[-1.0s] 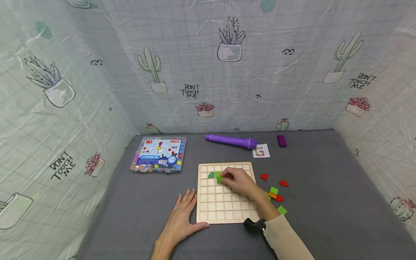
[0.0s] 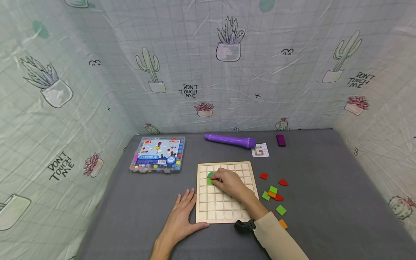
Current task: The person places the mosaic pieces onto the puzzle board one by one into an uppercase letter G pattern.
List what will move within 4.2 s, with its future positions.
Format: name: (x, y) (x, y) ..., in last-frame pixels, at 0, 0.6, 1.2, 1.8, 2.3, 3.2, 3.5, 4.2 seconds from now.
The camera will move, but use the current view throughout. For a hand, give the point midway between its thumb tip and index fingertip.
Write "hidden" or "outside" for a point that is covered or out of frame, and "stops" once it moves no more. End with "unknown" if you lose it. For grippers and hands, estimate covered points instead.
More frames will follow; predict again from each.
orange square tile: (272, 194) (272, 194) hidden hidden (272, 192) (272, 192) (270, 188) (244, 183)
green square tile: (273, 189) (273, 189) (273, 189) (275, 190) (277, 191) (282, 194) stops
right hand: (209, 181) (213, 181) (232, 184) (257, 190) (266, 191) (272, 194) (270, 190) (243, 186)

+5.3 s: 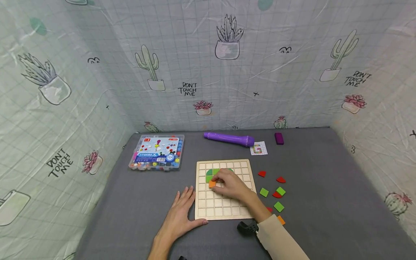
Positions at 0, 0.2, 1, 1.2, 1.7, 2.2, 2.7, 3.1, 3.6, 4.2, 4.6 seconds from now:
green square tile: (264, 192) (264, 192) (264, 192) (264, 192) (264, 192) (264, 192) (264, 192) (264, 192) (266, 191) (256, 185) (239, 185)
right hand: (211, 186) (209, 187) (209, 187) (212, 187) (226, 185) (241, 186) (253, 188) (261, 191) (264, 193) (254, 187) (237, 187)

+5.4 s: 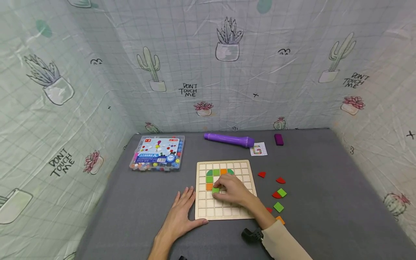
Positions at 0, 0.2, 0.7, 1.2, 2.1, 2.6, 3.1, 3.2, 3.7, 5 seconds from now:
red quarter-circle tile: (262, 174) (262, 174) (262, 174) (262, 174) (262, 174) (262, 174) (262, 174) (262, 174) (262, 174) (249, 175)
right hand: (213, 193) (209, 195) (208, 196) (207, 196) (233, 188) (251, 182) (261, 175) (262, 175) (263, 175) (247, 176)

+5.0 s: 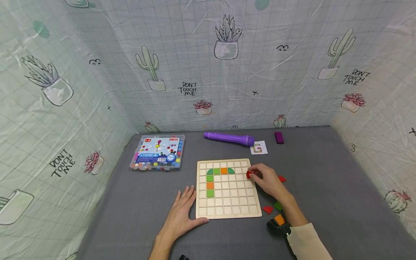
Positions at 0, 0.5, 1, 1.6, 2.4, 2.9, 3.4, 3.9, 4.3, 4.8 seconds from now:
red quarter-circle tile: (249, 174) (230, 183) (216, 192) (210, 201) stops
right hand: (248, 174) (229, 183) (214, 192) (207, 200) (208, 203) (208, 203) (211, 198) (232, 189) (249, 185) (272, 186)

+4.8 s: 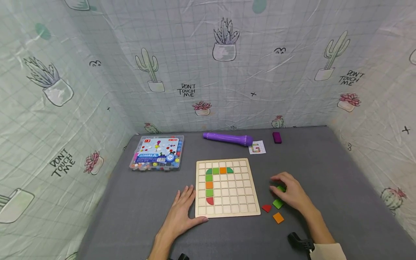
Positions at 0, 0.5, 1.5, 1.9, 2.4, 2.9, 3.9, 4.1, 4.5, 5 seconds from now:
green square tile: (281, 188) (280, 188) (282, 185) (273, 182) (254, 181) (237, 186) (218, 200) stops
right hand: (270, 185) (280, 188) (283, 186) (274, 184) (253, 182) (236, 186) (217, 199) (217, 200) (217, 201) (220, 197)

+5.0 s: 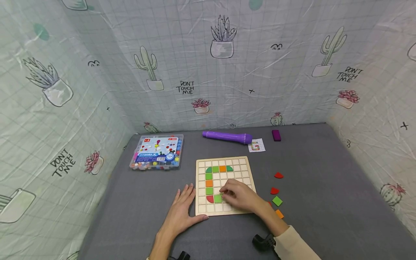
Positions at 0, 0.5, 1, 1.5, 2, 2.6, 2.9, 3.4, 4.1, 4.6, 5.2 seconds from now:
orange square tile: (280, 214) (280, 214) (280, 214) (280, 214) (277, 214) (278, 214) (279, 211) (268, 199) (242, 191) (227, 195) (226, 198)
right hand: (220, 196) (238, 191) (253, 193) (265, 202) (272, 214) (275, 217) (277, 214) (267, 199) (240, 191) (226, 195) (224, 198)

